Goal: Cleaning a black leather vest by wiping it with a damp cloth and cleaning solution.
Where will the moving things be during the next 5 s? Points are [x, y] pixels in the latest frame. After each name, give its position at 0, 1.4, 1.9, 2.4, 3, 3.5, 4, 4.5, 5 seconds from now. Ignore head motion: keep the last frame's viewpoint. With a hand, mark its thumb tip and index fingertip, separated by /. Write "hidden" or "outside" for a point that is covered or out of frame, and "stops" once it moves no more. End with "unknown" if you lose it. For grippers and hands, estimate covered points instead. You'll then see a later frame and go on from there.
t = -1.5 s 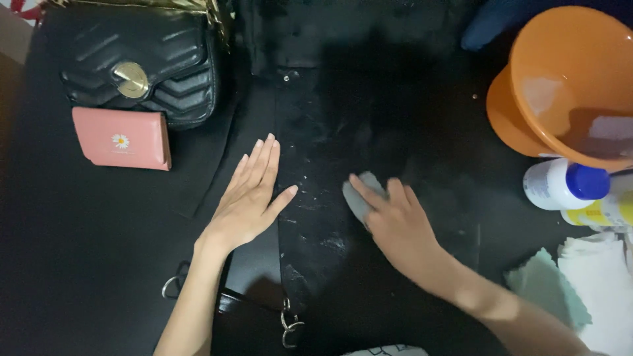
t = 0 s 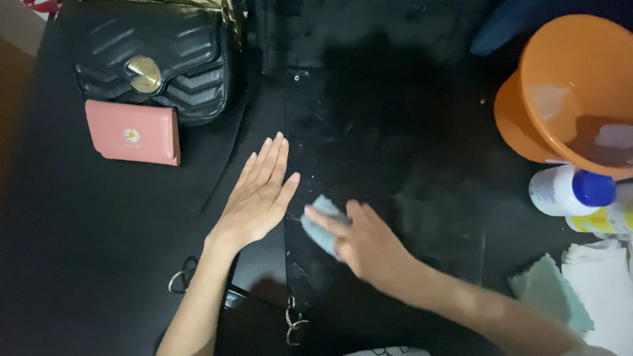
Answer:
small light blue cloth: [324, 224] [313, 214] [306, 171] [324, 288] [372, 215] [329, 177] [332, 244] [316, 170] [319, 199]
left hand: [299, 177]/[289, 147] [264, 156]/[290, 145] [272, 162]/[291, 147] [291, 175]/[287, 140] [303, 193]/[288, 142] [299, 191]/[288, 144] [293, 187]/[286, 145] [296, 188]/[288, 146] [285, 169]/[288, 147]
right hand: [338, 246]/[342, 239] [326, 238]/[327, 234] [312, 196]/[316, 193] [335, 302]/[329, 298] [382, 234]/[368, 233] [343, 192]/[345, 199] [350, 261]/[345, 249] [329, 184]/[335, 185] [335, 212]/[339, 207]

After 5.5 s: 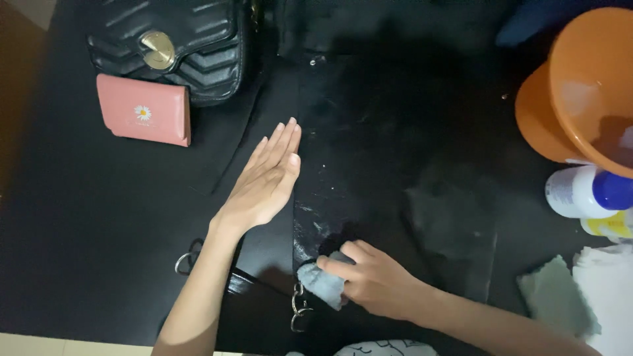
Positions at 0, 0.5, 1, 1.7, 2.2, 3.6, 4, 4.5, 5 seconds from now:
small light blue cloth: [323, 281] [340, 243] [368, 203] [347, 272] [374, 166] [326, 72] [325, 243] [345, 109] [345, 85]
left hand: [299, 159]/[299, 127] [301, 160]/[299, 127] [304, 160]/[301, 131] [308, 165]/[301, 127] [322, 183]/[302, 126] [310, 168]/[303, 133] [309, 165]/[303, 132] [314, 171]/[303, 134] [314, 173]/[301, 133]
right hand: [339, 281]/[351, 284] [362, 250]/[358, 246] [377, 232]/[380, 224] [362, 290]/[368, 278] [381, 191]/[383, 167] [338, 78]/[347, 90] [339, 241]/[350, 242] [358, 128]/[362, 126] [364, 97]/[364, 98]

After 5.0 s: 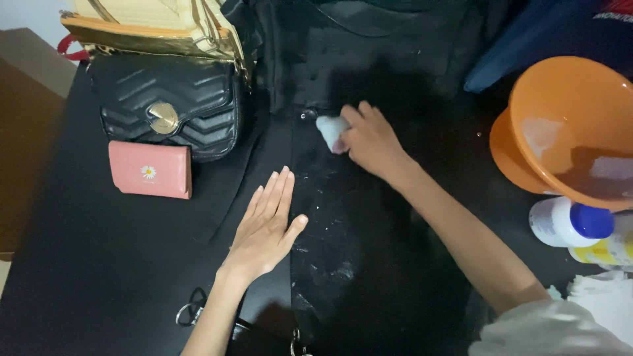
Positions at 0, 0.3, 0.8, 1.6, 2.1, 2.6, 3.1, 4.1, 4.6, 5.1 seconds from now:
small light blue cloth: [332, 132] [331, 116] [328, 119] [344, 169] [341, 121] [353, 234] [346, 118] [349, 166] [353, 200] [355, 280]
left hand: [306, 215]/[293, 178] [307, 217]/[293, 179] [309, 217]/[293, 179] [313, 220]/[294, 177] [302, 164]/[291, 162] [299, 159]/[299, 148] [318, 179]/[297, 149] [322, 185]/[301, 135] stops
right hand: [350, 141]/[350, 142] [345, 126]/[344, 130] [341, 128]/[340, 132] [360, 180]/[364, 185] [359, 133]/[355, 133] [367, 237]/[377, 239] [357, 136]/[358, 134] [365, 182]/[368, 184] [372, 211]/[377, 211] [372, 285]/[378, 286]

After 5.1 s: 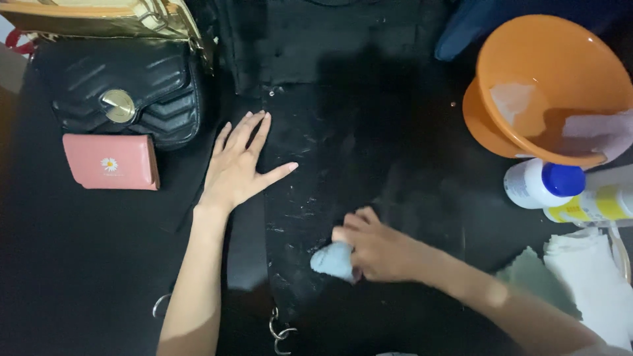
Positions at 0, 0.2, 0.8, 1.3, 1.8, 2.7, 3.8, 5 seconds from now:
small light blue cloth: [334, 261] [328, 171] [320, 154] [336, 173] [336, 141] [351, 174] [366, 191] [363, 122]
right hand: [351, 264]/[358, 265] [349, 177]/[354, 181] [338, 170]/[340, 170] [344, 184]/[348, 180] [354, 148]/[360, 153] [366, 185]/[371, 185] [386, 195]/[389, 193] [378, 137]/[382, 137]

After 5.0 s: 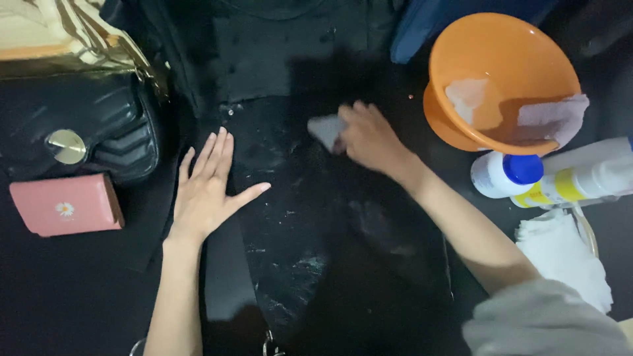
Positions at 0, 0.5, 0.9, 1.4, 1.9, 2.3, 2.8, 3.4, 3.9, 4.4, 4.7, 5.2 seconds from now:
small light blue cloth: [327, 131] [339, 181] [360, 223] [330, 107] [382, 243] [358, 169] [350, 139] [393, 248] [360, 103] [404, 257] [402, 248] [400, 251]
black leather vest with metal rings: [337, 205] [337, 205] [337, 205] [337, 205] [337, 205] [337, 205] [337, 205] [337, 205] [337, 205] [337, 205] [334, 208] [309, 210]
left hand: [265, 187]/[230, 136] [266, 184]/[230, 134] [267, 186]/[232, 135] [267, 185]/[228, 135] [267, 185]/[231, 135] [267, 187]/[231, 136] [266, 184]/[229, 134] [265, 185]/[230, 133] [263, 186]/[227, 134] [265, 185]/[226, 135] [252, 165]/[211, 150] [214, 186]/[198, 167]
right hand: [344, 144]/[348, 144] [355, 193]/[359, 195] [378, 228]/[384, 229] [343, 126]/[345, 130] [399, 249]/[408, 257] [374, 181]/[381, 184] [362, 157]/[367, 159] [416, 252]/[417, 250] [371, 120]/[360, 121] [420, 268]/[418, 280] [417, 262]/[413, 271] [416, 268]/[410, 278]

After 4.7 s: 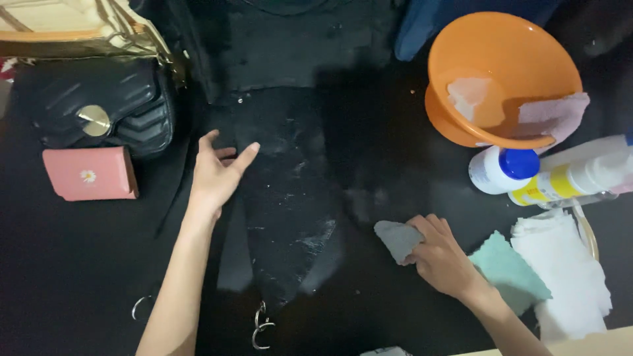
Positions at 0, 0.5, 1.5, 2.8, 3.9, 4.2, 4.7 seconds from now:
small light blue cloth: [399, 239] [396, 241] [348, 149] [381, 252] [353, 220] [370, 211] [387, 111]
black leather vest with metal rings: [331, 193] [307, 192] [302, 196] stops
left hand: [256, 146]/[221, 133] [221, 163]/[208, 145] [322, 191]/[311, 156] stops
right hand: [413, 254]/[407, 263] [410, 258]/[403, 268] [348, 165]/[357, 167] [392, 266]/[397, 264] [360, 234]/[362, 227] [380, 223]/[384, 221] [378, 120]/[388, 131]

